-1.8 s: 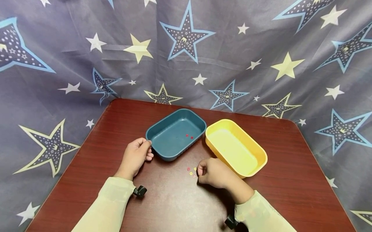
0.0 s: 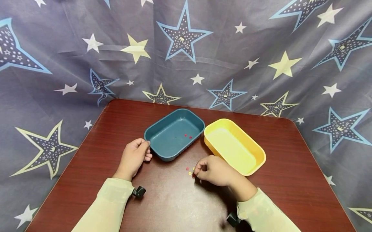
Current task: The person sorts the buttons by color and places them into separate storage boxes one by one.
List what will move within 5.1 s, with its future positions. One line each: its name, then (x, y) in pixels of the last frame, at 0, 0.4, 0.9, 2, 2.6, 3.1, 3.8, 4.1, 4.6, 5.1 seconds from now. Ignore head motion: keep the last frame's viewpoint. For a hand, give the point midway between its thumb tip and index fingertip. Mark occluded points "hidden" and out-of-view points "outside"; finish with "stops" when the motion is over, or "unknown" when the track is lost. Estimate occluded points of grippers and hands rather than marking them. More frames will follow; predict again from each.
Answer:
small yellow button: hidden hidden (199, 172) (205, 163) (210, 159) (213, 155) (219, 149) (221, 147) (222, 144) (224, 141)
right hand: (195, 175) (195, 173) (196, 171) (203, 162) (207, 158) (210, 154) (216, 148) (216, 146) (218, 143) (220, 140)

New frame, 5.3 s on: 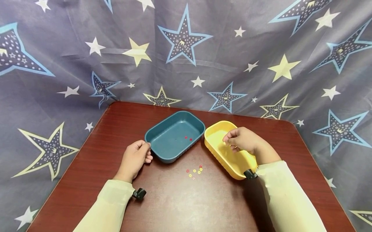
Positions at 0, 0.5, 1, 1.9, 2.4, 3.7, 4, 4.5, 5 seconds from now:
right hand: (221, 142) (220, 145) (220, 148) (221, 143) (220, 141) (207, 153) (204, 158) (199, 168) (194, 176)

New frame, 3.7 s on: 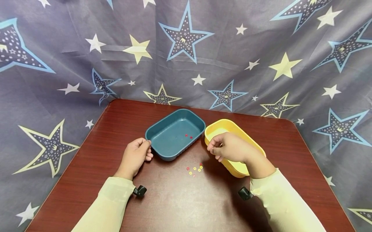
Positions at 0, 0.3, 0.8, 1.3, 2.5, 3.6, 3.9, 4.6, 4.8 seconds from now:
small red button: (194, 176) (194, 176) (194, 176) (194, 176) hidden hidden hidden (194, 172) (195, 167)
right hand: (207, 152) (205, 156) (199, 166) (195, 174) (192, 175) (194, 175) (195, 175) (195, 169) (195, 165)

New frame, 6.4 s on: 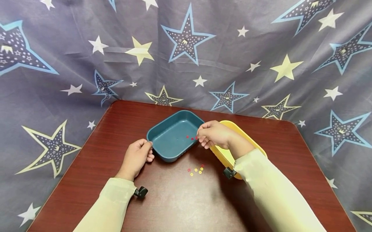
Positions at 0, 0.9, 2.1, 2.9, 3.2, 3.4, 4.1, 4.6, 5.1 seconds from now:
right hand: (194, 137) (190, 129) (192, 131) (197, 144) (198, 151) (197, 156) (193, 167) stops

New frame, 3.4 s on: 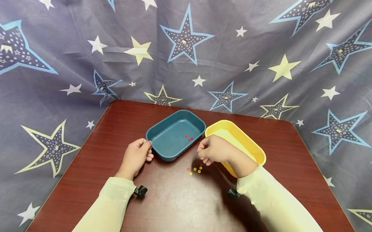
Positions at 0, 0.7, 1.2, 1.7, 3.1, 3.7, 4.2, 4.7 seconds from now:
small yellow button: (195, 169) (195, 169) hidden hidden hidden (194, 164) (199, 157) (204, 152)
right hand: (196, 155) (192, 166) (193, 168) (193, 169) (192, 169) (192, 164) (196, 156) (201, 150)

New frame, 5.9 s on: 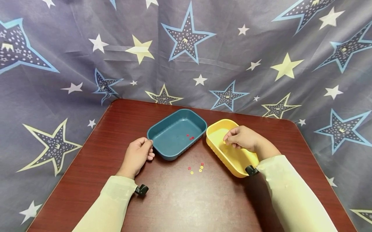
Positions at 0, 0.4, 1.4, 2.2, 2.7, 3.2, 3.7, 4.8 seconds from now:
right hand: (222, 142) (222, 143) (221, 142) (216, 147) (213, 150) (208, 155) (204, 160) (198, 172)

